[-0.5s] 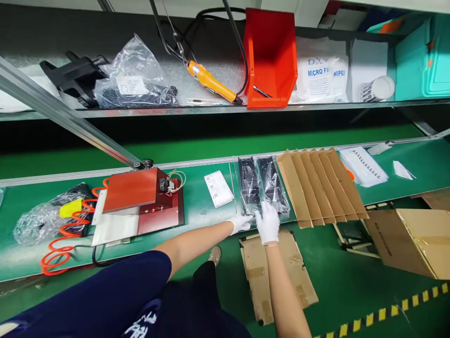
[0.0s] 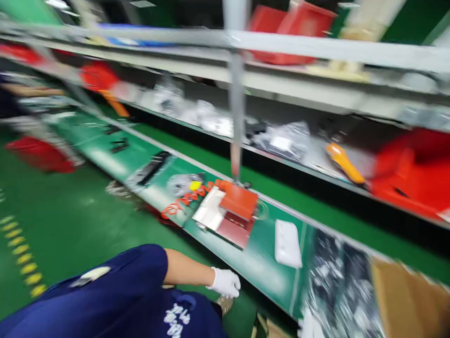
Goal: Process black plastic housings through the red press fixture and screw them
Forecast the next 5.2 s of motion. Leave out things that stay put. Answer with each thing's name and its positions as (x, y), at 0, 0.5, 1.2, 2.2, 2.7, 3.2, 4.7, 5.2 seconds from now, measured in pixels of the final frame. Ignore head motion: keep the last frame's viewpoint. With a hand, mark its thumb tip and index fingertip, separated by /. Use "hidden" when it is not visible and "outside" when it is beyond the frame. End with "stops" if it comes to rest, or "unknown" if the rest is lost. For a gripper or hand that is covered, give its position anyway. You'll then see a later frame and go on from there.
black plastic housing: (153, 168) (153, 168) (157, 168) (157, 176) hidden hidden (38, 115) (15, 108)
clear plastic bag: (149, 172) (149, 172) (149, 172) (152, 167) (150, 158) (57, 131) hidden hidden
left hand: (241, 301)/(235, 292) (95, 268)/(107, 263) (19, 204)/(35, 208) (140, 163)/(139, 166) (134, 160)/(138, 162) (7, 146)/(14, 151) unknown

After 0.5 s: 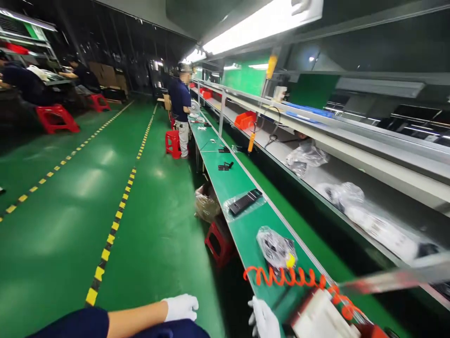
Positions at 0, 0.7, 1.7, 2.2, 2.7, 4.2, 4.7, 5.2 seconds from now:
black plastic housing: (245, 202) (246, 204) (246, 213) hidden hidden (200, 129) (195, 122) (195, 125)
clear plastic bag: (243, 206) (243, 206) (244, 202) (248, 195) (213, 150) hidden hidden (199, 109)
left hand: (191, 318)/(196, 314) (173, 192)/(174, 197) (240, 195)/(237, 196) (241, 193)/(241, 195) (188, 148)/(188, 152) unknown
right hand: (251, 296)/(246, 306) (229, 199)/(237, 205) (233, 197)/(235, 209) unknown

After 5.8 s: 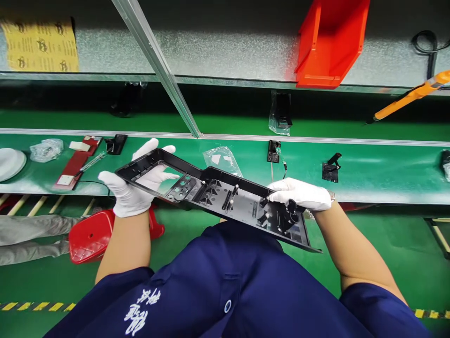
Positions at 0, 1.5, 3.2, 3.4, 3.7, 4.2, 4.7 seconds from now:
black plastic housing: (219, 195) (221, 170) (224, 165) (220, 164) (218, 164) (218, 168) (217, 168)
corded soldering iron: (272, 168) (272, 168) hidden (282, 155) (285, 159) (289, 165) (297, 171)
left hand: (80, 164)/(156, 141) (219, 182)/(221, 176) (226, 171)/(228, 173) (224, 171)/(227, 174) (224, 170)/(229, 171) stops
right hand: (267, 199)/(269, 205) (239, 173)/(236, 173) unknown

